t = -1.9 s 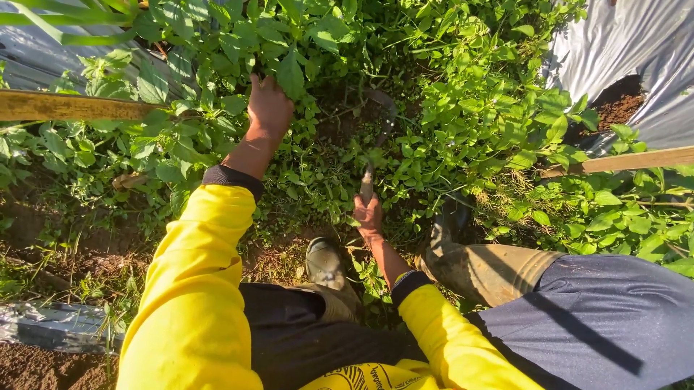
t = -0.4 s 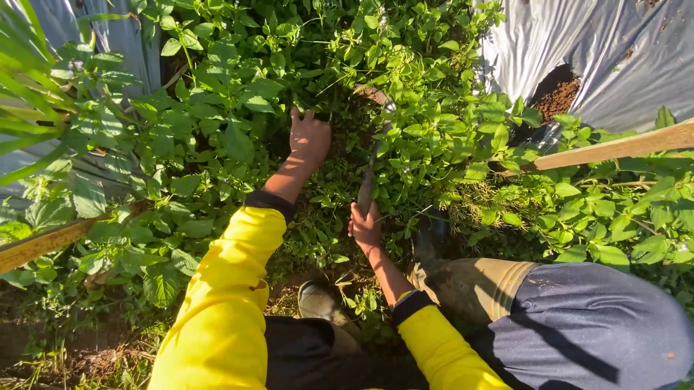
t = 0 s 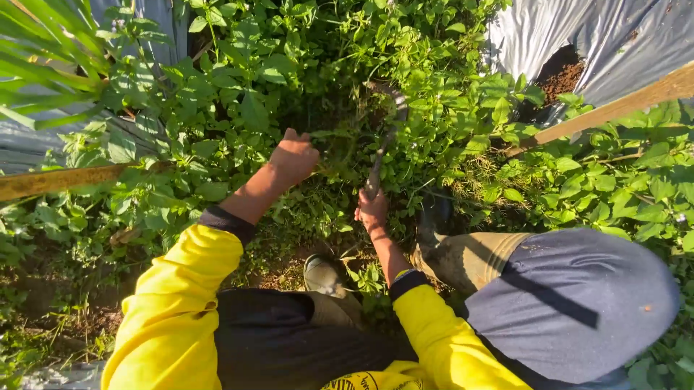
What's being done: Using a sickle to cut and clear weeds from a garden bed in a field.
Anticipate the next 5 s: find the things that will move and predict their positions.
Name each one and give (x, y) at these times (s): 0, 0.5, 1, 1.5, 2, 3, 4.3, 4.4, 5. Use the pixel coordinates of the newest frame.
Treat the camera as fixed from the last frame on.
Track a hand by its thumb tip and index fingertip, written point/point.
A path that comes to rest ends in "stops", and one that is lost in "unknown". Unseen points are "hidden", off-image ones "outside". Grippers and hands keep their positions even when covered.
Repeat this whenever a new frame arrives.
curved sickle with wooden handle: (388, 139) (366, 157) (378, 140) (323, 164) (326, 212) (363, 142) (338, 155) (366, 139) (348, 151)
left hand: (308, 161)/(302, 167) (266, 203)/(260, 192) (271, 172)/(277, 161) (260, 175)/(266, 164) (250, 185)/(258, 166) (244, 189)/(245, 177) stops
right hand: (361, 188)/(363, 192) (347, 214)/(351, 215) (350, 194)/(352, 200) (334, 224)/(337, 224) (334, 248)/(340, 253) (337, 204)/(339, 203) (330, 215)/(334, 211) (336, 200)/(345, 192) (334, 211)/(338, 209)

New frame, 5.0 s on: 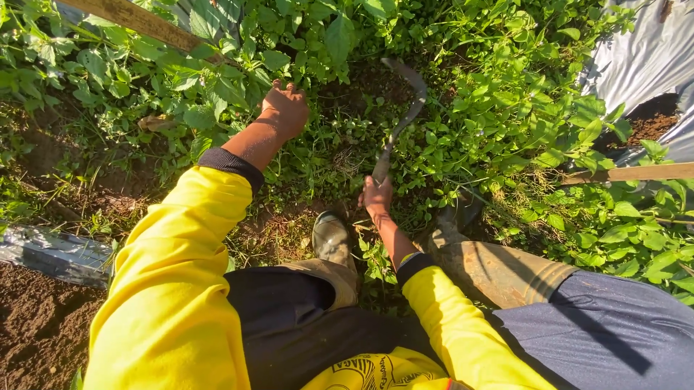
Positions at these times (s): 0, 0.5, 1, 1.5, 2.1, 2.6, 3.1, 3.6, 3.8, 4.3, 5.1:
curved sickle with wooden handle: (404, 122) (352, 167) (349, 179) (384, 127) (350, 171) (346, 176) (407, 127) (368, 131) (420, 121) (367, 130) (378, 120)
left hand: (296, 117)/(295, 114) (298, 111)/(298, 108) (294, 116)/(292, 116) (294, 115)/(292, 114) (293, 114)/(293, 112) (295, 117)/(293, 114) (292, 114)/(293, 112) (288, 115)/(285, 112) (290, 114)/(287, 112) (306, 114)/(319, 103) (327, 92)/(322, 89)
right hand: (367, 178)/(371, 177) (352, 209)/(356, 214) (349, 194)/(353, 194) (368, 188)/(369, 191) (350, 210)/(356, 209) (354, 214)/(353, 215) (365, 178)/(367, 183) (355, 190)/(355, 190) (368, 172)/(363, 179) (349, 191)/(351, 195) (356, 180)/(351, 201)

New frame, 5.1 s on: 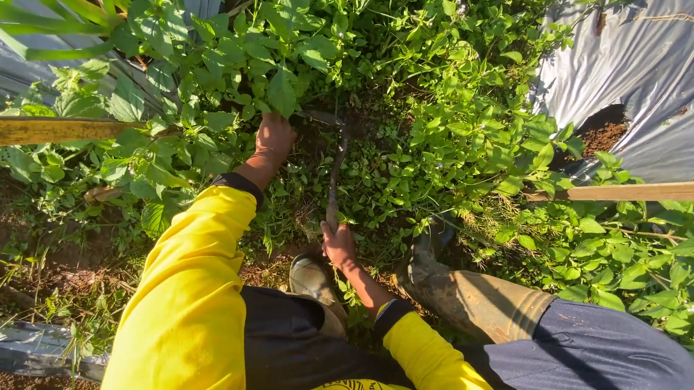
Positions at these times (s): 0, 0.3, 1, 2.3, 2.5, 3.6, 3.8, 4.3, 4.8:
curved sickle with wooden handle: (337, 161) (333, 166) (333, 177) (353, 165) (354, 166) (347, 164) (350, 163) stops
left hand: (284, 136)/(279, 133) (272, 129)/(271, 133) (271, 135)/(264, 143) (285, 136)/(292, 120) (280, 136)/(281, 133) (276, 148)/(272, 148) (272, 140)/(266, 141) (296, 147)/(310, 134) (296, 150)/(303, 141)
right hand: (323, 224)/(321, 247) (320, 226)/(319, 247) (325, 224)/(324, 234) (337, 222)/(335, 233) stops

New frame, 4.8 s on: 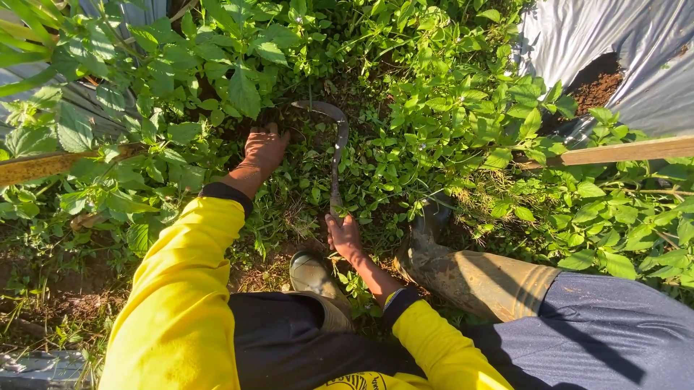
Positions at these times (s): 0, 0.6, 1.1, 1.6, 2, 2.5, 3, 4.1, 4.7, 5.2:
curved sickle with wooden handle: (338, 154) (328, 158) (308, 180) (329, 155) (310, 172) (322, 164) (302, 168) (315, 165) (317, 161) (327, 155)
left hand: (279, 149)/(285, 137) (265, 151)/(261, 161) (239, 193)/(237, 194) (247, 190)/(235, 186) (253, 157)/(231, 146) (254, 164)/(251, 164) (253, 179)/(249, 175) (250, 163)/(247, 158) (263, 185)/(254, 183) (258, 148)/(254, 137)
right hand: (328, 216)/(328, 235) (322, 219)/(323, 237) (318, 223)/(316, 230) (314, 216)/(316, 222) (317, 231)/(327, 226) (326, 225)/(334, 219) (312, 221)/(318, 220) (322, 226)/(324, 241) (323, 222)/(324, 239) (328, 218)/(329, 231)

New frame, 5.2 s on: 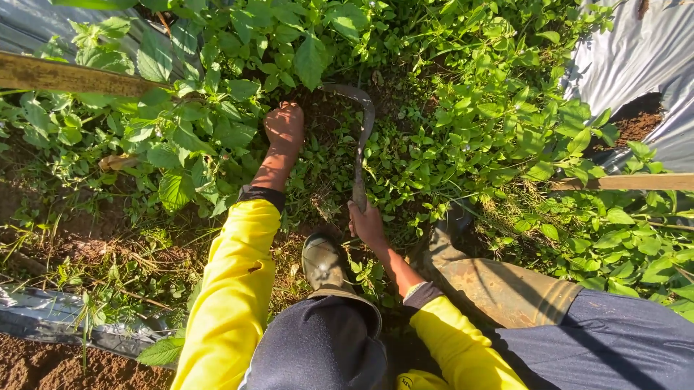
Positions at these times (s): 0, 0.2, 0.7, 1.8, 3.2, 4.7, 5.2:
curved sickle with wooden handle: (362, 141) (360, 142) (354, 147) (345, 146) (343, 148) (324, 188) (327, 155)
left hand: (291, 122)/(290, 111) (286, 121)/(285, 115) (285, 139)/(286, 134) (286, 133)/(270, 122) (285, 137)/(287, 127) (279, 155)/(272, 130) (277, 172)/(262, 154)
right hand: (351, 203)/(349, 217) (350, 206)/(351, 209) (347, 210)/(346, 222) (340, 211)/(343, 226) (342, 208)/(344, 224) (334, 220)/(338, 221) (331, 199)/(339, 195)

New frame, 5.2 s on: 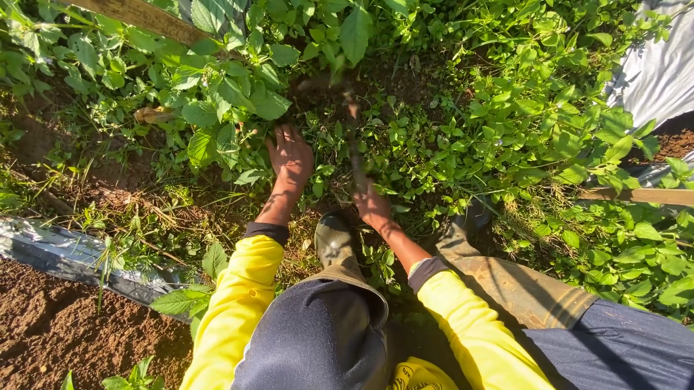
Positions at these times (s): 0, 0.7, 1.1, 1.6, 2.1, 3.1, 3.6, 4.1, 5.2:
curved sickle with wooden handle: (354, 135) (349, 181) (401, 115) (350, 192) (343, 177) (354, 135) (345, 188) (342, 202) (365, 124)
left hand: (302, 147)/(289, 128) (306, 160)/(291, 141) (309, 164)/(293, 146) (289, 154)/(280, 126) (295, 163)/(278, 141) (308, 175)/(286, 159) (316, 158)/(292, 139) (308, 166)/(291, 150) (310, 173)/(291, 155)
right hand: (352, 180)/(360, 178) (347, 205)/(357, 198) (364, 173)/(368, 178) (351, 199)/(356, 201) (349, 194)/(360, 188) (353, 192)/(357, 200) (361, 221)/(363, 221) (359, 224)/(364, 223) (361, 185)/(366, 199)

